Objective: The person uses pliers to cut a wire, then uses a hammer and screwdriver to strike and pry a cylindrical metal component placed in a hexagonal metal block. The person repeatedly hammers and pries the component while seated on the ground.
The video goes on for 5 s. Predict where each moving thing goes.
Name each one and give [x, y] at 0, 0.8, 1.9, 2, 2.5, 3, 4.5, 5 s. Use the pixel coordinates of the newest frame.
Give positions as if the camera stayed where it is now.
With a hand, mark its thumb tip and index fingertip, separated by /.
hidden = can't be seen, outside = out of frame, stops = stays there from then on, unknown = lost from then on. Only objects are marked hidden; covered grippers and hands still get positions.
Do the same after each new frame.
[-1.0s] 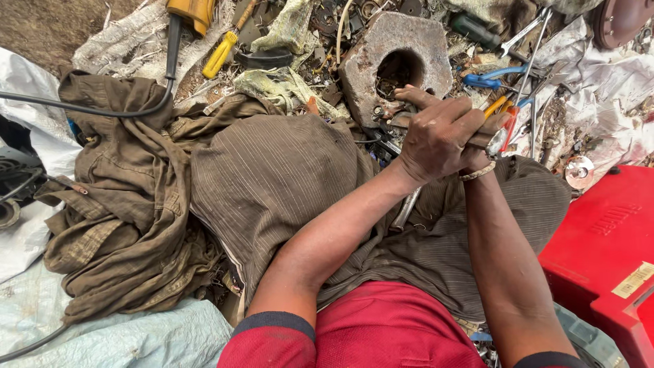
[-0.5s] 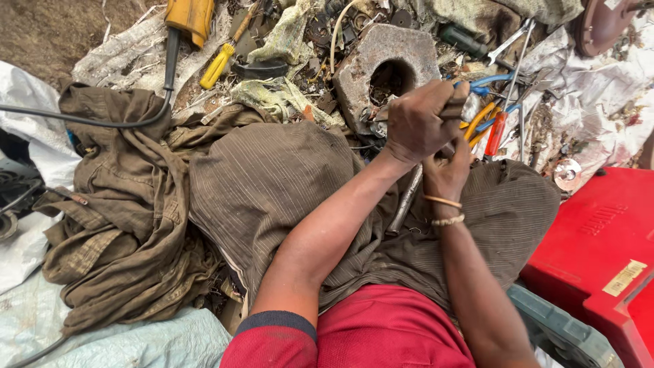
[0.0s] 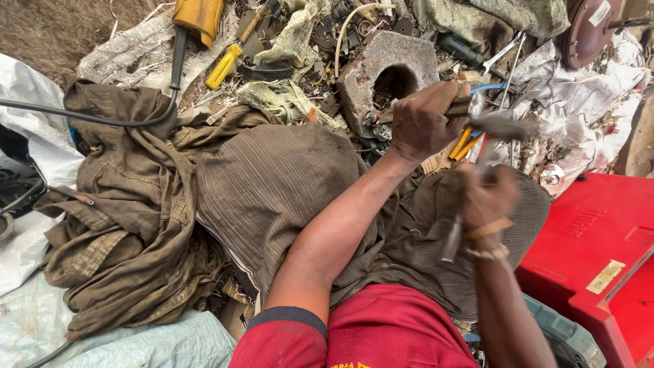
metal-handled hammer: [472, 176] [625, 190] [507, 148] [465, 172] [419, 192] [409, 183] stops
thick steel chisel: [434, 110] [429, 117] [422, 92] [417, 89] [426, 118] [423, 90] [372, 60] [456, 101]
metal component with spring rod: [377, 123] [377, 123] [377, 123] [377, 123] [377, 123] [374, 84] [418, 102] [406, 86]
left hand: [471, 94]/[451, 109] [476, 109]/[454, 111] [456, 68]/[445, 82] [446, 70]/[438, 78] [466, 108]/[448, 117] [470, 83]/[457, 78] [397, 38]/[395, 69] [491, 98]/[481, 99]
right hand: [470, 160]/[480, 160] [594, 181]/[585, 173] [490, 160]/[493, 158] [452, 163]/[457, 166] [385, 143]/[401, 117] [372, 111]/[392, 83] [415, 130]/[439, 96] [414, 127]/[447, 93]

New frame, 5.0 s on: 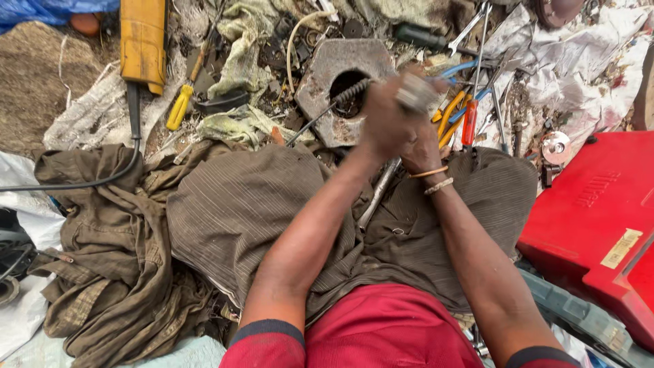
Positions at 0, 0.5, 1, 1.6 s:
thick steel chisel: [407, 100] [427, 132] [441, 106] [429, 108]
left hand: [438, 92]/[433, 93] [473, 128]/[451, 129] [486, 86]/[464, 100] [476, 85]/[458, 97]
right hand: [383, 126]/[409, 86] [397, 117]/[414, 85] [404, 116]/[414, 92] [399, 134]/[397, 123]

